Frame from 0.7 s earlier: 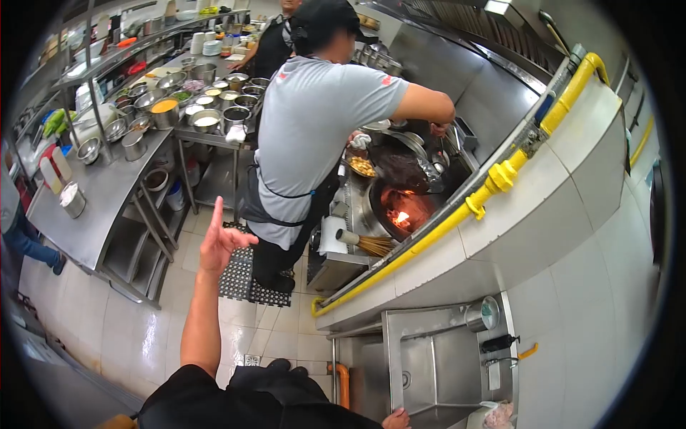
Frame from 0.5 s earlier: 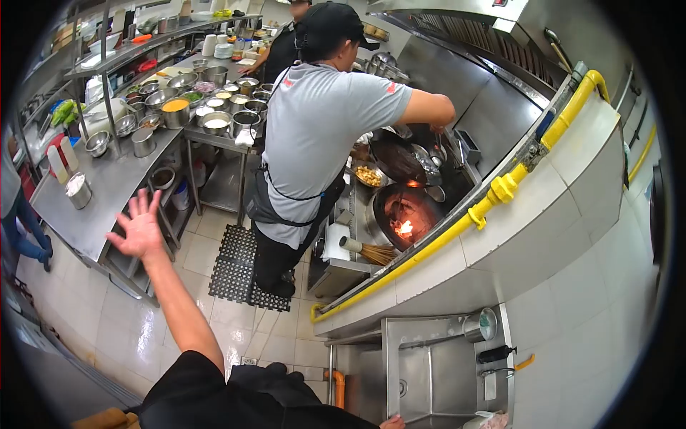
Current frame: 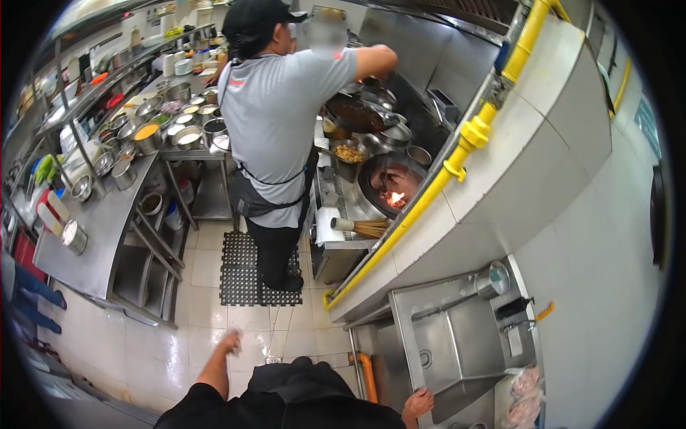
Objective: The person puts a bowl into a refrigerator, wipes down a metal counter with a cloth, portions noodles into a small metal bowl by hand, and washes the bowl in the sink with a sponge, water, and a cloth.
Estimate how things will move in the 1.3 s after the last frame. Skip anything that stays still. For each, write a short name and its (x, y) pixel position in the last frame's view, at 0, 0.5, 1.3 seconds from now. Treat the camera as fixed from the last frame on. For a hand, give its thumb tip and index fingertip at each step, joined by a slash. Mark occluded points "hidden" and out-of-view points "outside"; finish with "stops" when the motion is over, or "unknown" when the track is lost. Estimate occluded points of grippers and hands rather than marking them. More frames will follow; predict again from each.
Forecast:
left hand: (235, 327)/(235, 331) (240, 337)/(240, 340) (271, 343)/(268, 345)

